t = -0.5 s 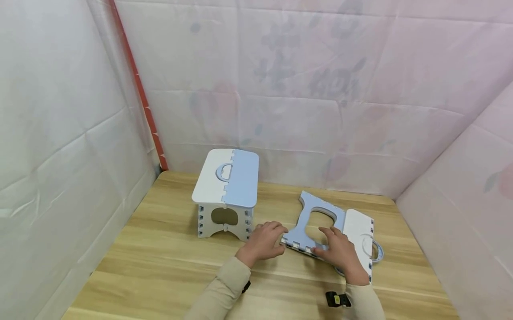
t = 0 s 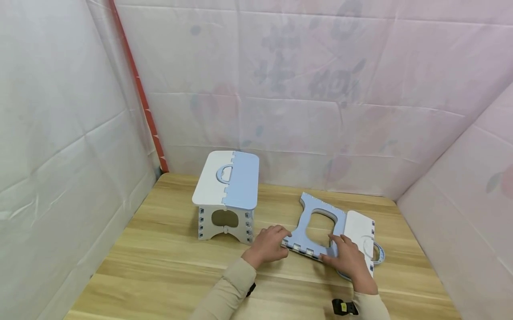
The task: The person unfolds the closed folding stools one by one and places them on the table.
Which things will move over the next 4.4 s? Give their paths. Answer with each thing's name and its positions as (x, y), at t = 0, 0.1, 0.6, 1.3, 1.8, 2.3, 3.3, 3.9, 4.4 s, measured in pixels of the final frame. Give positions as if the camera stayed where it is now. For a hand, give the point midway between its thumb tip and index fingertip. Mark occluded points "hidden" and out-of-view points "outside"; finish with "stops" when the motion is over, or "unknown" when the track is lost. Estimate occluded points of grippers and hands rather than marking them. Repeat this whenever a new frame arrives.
right hand: (335, 250) (336, 250) (347, 254) (363, 267) (372, 269) (370, 273) (377, 267) (383, 257) (384, 252)

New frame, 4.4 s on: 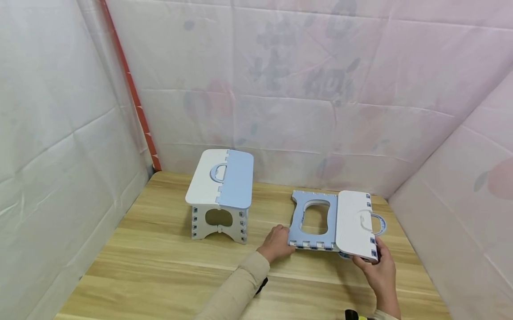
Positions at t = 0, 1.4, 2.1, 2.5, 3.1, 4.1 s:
blue and white folding stool: (333, 221) (333, 213) (331, 210) (329, 209) (327, 205) (321, 201)
right hand: (376, 250) (375, 233) (371, 229) (369, 226) (365, 222) (354, 213)

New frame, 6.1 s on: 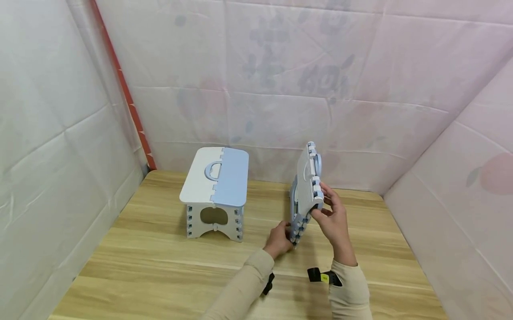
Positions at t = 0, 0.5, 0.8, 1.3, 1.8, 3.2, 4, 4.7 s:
left hand: (301, 240) (301, 240) (302, 235) (307, 227) (309, 226) (306, 229) stops
right hand: (327, 199) (328, 199) (327, 199) (326, 198) (325, 198) (321, 219) (311, 230) (308, 231)

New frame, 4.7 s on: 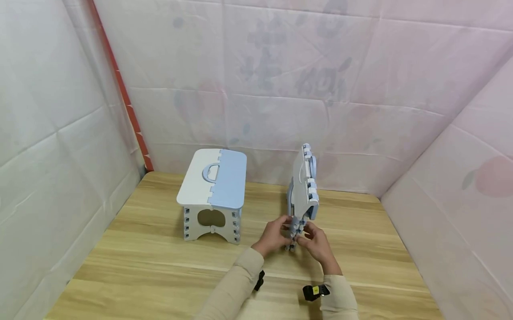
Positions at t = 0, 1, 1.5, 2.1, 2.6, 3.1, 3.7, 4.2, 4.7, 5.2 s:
left hand: (303, 234) (301, 233) (298, 233) (297, 232) (297, 232) (296, 232) (294, 232) stops
right hand: (306, 233) (314, 234) (316, 235) (320, 235) (324, 234) (327, 236) (332, 237) (335, 237) stops

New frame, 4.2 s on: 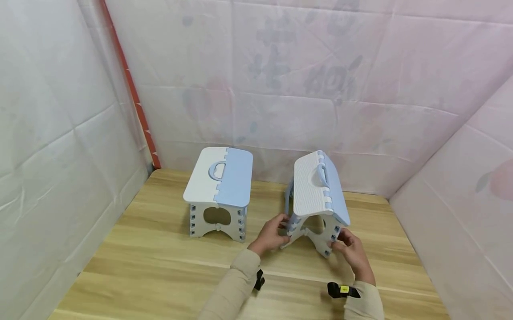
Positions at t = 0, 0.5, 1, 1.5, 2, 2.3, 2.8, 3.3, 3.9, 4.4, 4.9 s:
left hand: (299, 232) (298, 231) (297, 232) (298, 232) (299, 227) (298, 223) (302, 213) (312, 212) (324, 214) stops
right hand: (341, 239) (342, 240) (343, 241) (343, 241) (346, 238) (350, 236) (361, 229) (357, 219) (346, 211) stops

